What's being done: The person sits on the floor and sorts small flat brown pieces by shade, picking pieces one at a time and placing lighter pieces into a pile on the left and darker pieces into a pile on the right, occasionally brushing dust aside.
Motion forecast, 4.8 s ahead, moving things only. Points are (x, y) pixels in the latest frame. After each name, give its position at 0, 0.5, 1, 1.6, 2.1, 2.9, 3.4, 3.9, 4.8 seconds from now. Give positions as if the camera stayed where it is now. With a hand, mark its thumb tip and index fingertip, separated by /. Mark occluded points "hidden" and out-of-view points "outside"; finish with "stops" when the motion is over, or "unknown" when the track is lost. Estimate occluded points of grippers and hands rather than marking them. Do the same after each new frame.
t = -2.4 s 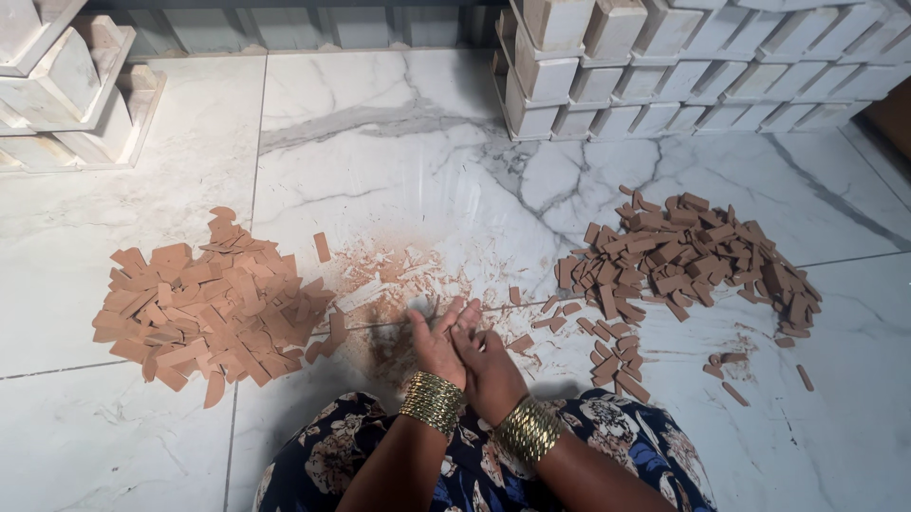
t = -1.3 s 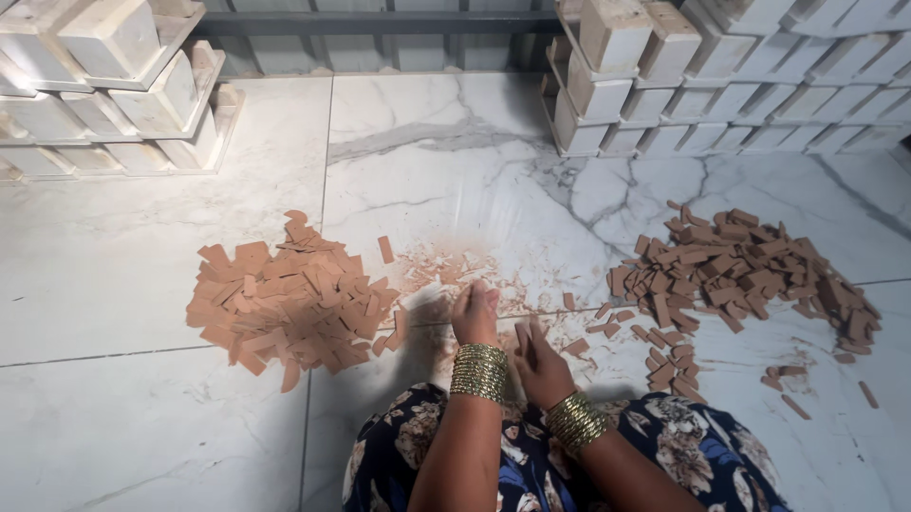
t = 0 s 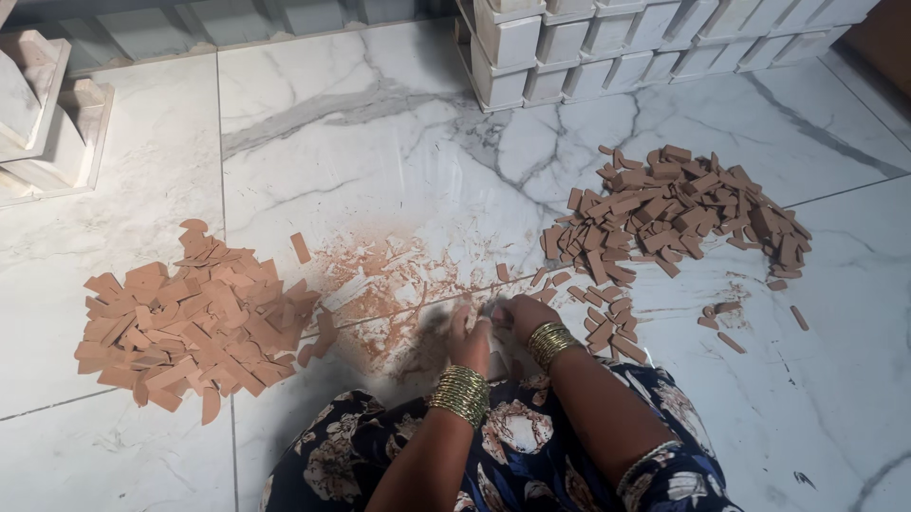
small pinkish sanding block: (498, 311) (499, 311) (476, 297) (454, 308) (469, 294) (465, 300) (457, 294) (441, 316) (442, 332)
flat brown clay pieces: hidden (461, 307) (461, 312) (448, 288) (457, 310) (462, 318) (456, 318) (436, 298) (428, 312)
left hand: (485, 315)/(469, 300) (465, 304)/(452, 291) (434, 296)/(463, 285) (423, 294)/(453, 280) (447, 297)/(452, 287) (451, 296)/(461, 296) (440, 298)/(453, 292) (424, 292)/(444, 287) (414, 296)/(427, 295)
right hand: (498, 333)/(502, 318) (492, 321)/(494, 311) (479, 309)/(471, 278) (465, 330)/(447, 302) (481, 307)/(468, 275) (472, 312)/(457, 279) (462, 314)/(451, 284) (453, 332)/(436, 300) (454, 343)/(437, 323)

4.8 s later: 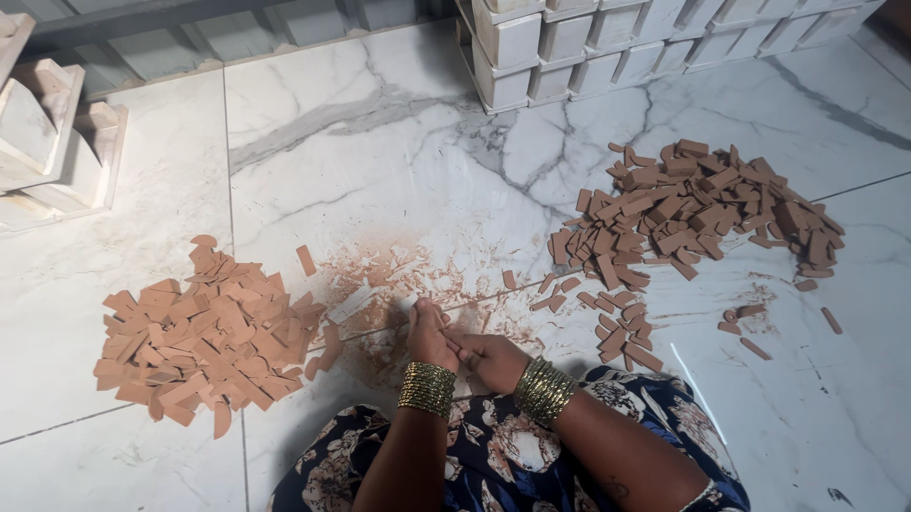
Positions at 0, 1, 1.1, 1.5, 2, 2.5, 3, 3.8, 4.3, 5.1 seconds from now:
small pinkish sanding block: (451, 340) (453, 309) (454, 311) (449, 332) (454, 321) (461, 307) (444, 340) (448, 338) (450, 328) (464, 308)
flat brown clay pieces: (438, 319) (449, 323) (450, 323) (431, 313) (448, 327) (459, 327) (435, 335) (439, 332) (440, 324) (443, 320)
left hand: (423, 303)/(437, 302) (426, 298)/(458, 282) (425, 300)/(455, 283) (412, 294)/(428, 301) (438, 300)/(458, 287) (415, 304)/(460, 289) (398, 306)/(449, 286) (400, 312)/(458, 298) (403, 307)/(454, 290) (431, 300)/(429, 278)
right hand: (463, 351)/(447, 331) (463, 331)/(449, 299) (459, 333)/(446, 301) (464, 344)/(446, 317) (464, 331)/(453, 310) (468, 324)/(460, 304) (457, 340)/(447, 322) (455, 345)/(445, 328) (459, 339)/(451, 324) (470, 326)/(460, 299)

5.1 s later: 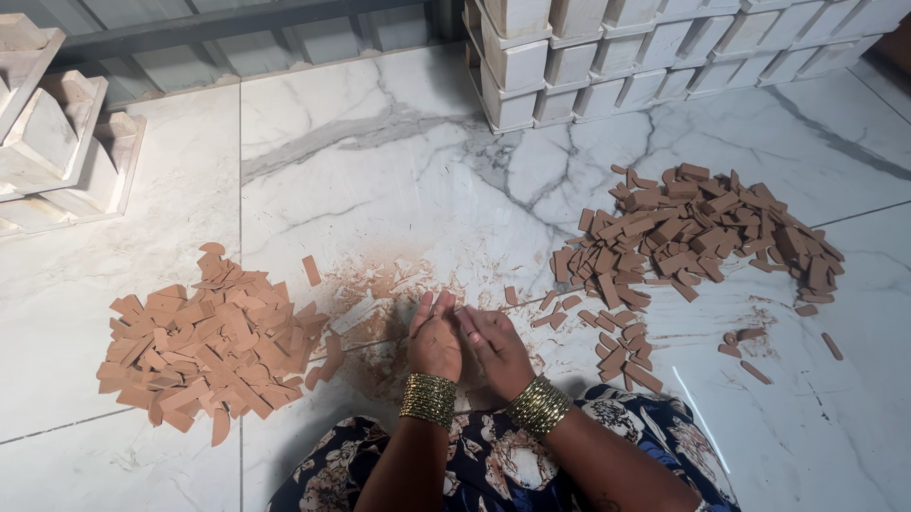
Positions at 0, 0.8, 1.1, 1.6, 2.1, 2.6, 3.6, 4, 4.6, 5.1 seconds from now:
small pinkish sanding block: (465, 323) (449, 345) (453, 330) (450, 335) (463, 328) (468, 340) (473, 342) (477, 317) (476, 331) (471, 320)
flat brown clay pieces: (444, 334) (442, 343) (445, 340) (444, 338) (454, 338) hidden hidden (463, 330) (466, 336) (468, 342)
left hand: (433, 314)/(431, 291) (408, 325)/(447, 306) (425, 318)/(458, 305) (427, 314)/(456, 303) (426, 312)/(465, 317) (425, 321)/(458, 312) (415, 315)/(452, 303) (458, 316)/(463, 307) (461, 327)/(464, 300) (443, 316)/(468, 306)
right hand: (470, 341)/(461, 314) (460, 353)/(445, 329) (465, 338)/(453, 317) (459, 345)/(446, 323) (468, 340)/(461, 319) (471, 349)/(462, 330) (486, 360)/(467, 337) (485, 333)/(474, 303) (482, 351)/(467, 321) (476, 342)/(465, 311)

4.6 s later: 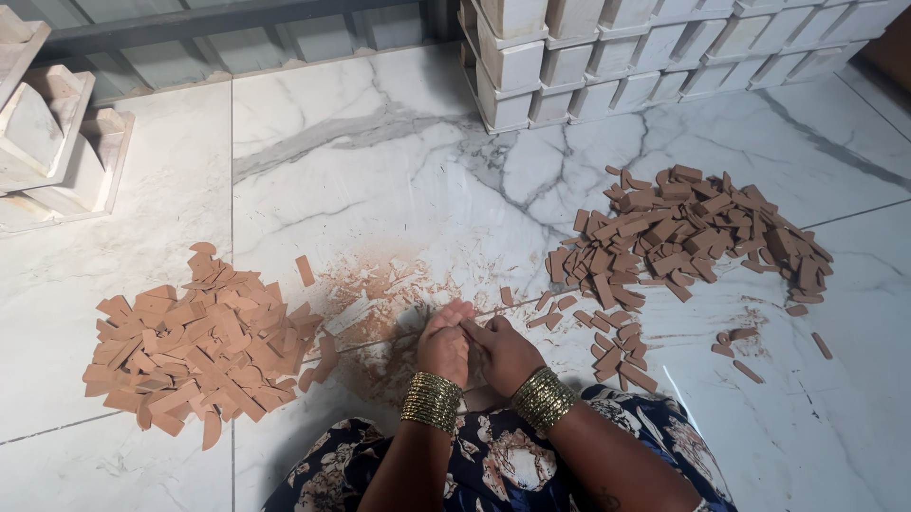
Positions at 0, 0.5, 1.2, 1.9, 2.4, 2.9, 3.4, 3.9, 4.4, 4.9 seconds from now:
small pinkish sanding block: (471, 331) (466, 321) (449, 337) (455, 327) (444, 346) (447, 351) (455, 339) (445, 350) (446, 334) (475, 324)
flat brown clay pieces: (461, 337) (463, 342) (442, 339) (449, 339) (436, 336) (438, 331) (439, 332) (439, 333) (439, 334) hidden
left hand: (456, 328)/(458, 300) (438, 317)/(462, 306) (417, 316)/(453, 306) (425, 319)/(455, 309) (416, 318)/(443, 308) (414, 313)/(438, 308) (427, 315)/(449, 309) (411, 319)/(438, 306) (421, 310)/(454, 303) (435, 312)/(437, 301)
right hand: (477, 352)/(462, 321) (471, 342)/(460, 311) (455, 353)/(444, 319) (462, 349)/(448, 317) (455, 357)/(441, 327) (453, 366)/(438, 332) (460, 361)/(443, 333) (453, 365)/(439, 331) (454, 352)/(438, 323) (482, 345)/(466, 310)

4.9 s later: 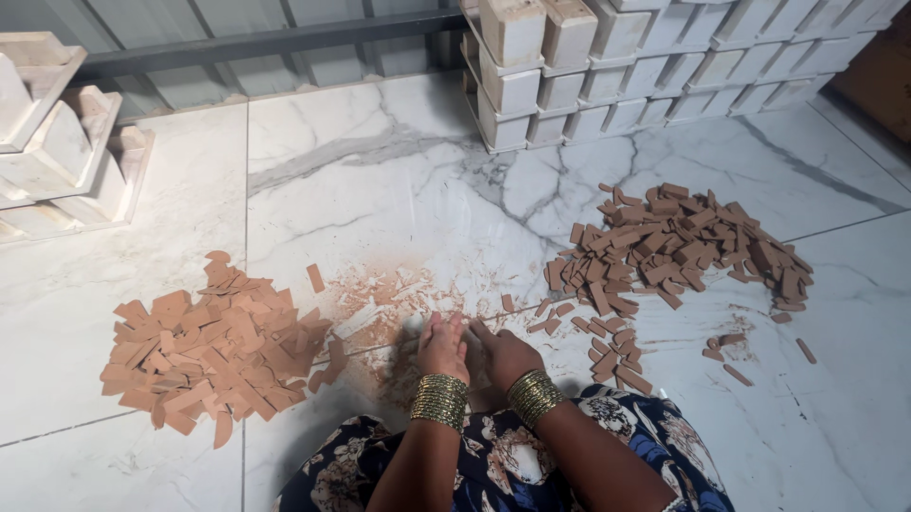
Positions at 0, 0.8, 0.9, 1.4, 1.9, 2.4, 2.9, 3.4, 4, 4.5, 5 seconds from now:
small pinkish sanding block: (477, 333) (414, 328) (387, 328) (464, 378) (561, 311) (535, 330) (535, 319) (539, 325) (536, 315) (484, 351) (465, 367)
flat brown clay pieces: hidden hidden hidden hidden hidden hidden hidden hidden hidden (468, 359) (440, 357)
left hand: (437, 322)/(439, 312) (390, 302)/(396, 309) (356, 306)/(363, 307) (378, 308)/(381, 294) (461, 347)/(464, 338) (490, 352)/(491, 344) (485, 345)/(485, 340) (489, 341)/(490, 337) (482, 338)/(485, 333) (430, 336)/(465, 314) (407, 336)/(441, 317)
right hand: (484, 354)/(468, 320) (414, 341)/(404, 321) (388, 339)/(378, 319) (453, 398)/(450, 370) (560, 330)/(558, 323) (544, 342)/(536, 320) (546, 331)/(541, 318) (559, 330)/(550, 319) (534, 333)/(538, 318) (496, 366)/(484, 336) (476, 390)/(456, 363)

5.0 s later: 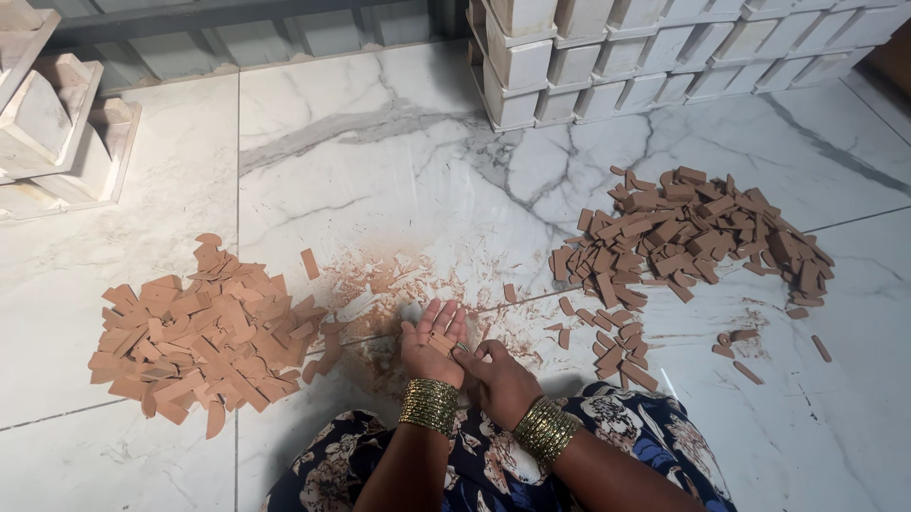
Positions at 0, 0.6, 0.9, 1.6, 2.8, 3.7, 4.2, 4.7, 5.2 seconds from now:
small pinkish sanding block: (464, 357) (464, 343) (479, 334) (458, 348) (465, 346) (481, 332) (456, 343) stops
flat brown clay pieces: (440, 344) (458, 350) (466, 348) (453, 346) (458, 345) (454, 350) (452, 347) (435, 340) (454, 342)
left hand: (405, 323)/(441, 304) (442, 322)/(478, 319) (436, 317)/(481, 312) (435, 320)/(468, 314) (436, 322)/(468, 324) (415, 324)/(450, 317) (436, 325)/(453, 323) (412, 325)/(417, 319) (440, 314)/(453, 307)
right hand: (475, 380)/(455, 353) (477, 359)/(461, 332) (491, 339)/(478, 318) (471, 364)/(458, 334) (475, 368)/(454, 337) (491, 348)/(481, 324) (464, 355)/(454, 336) (476, 362)/(461, 339) (472, 358)/(460, 328)

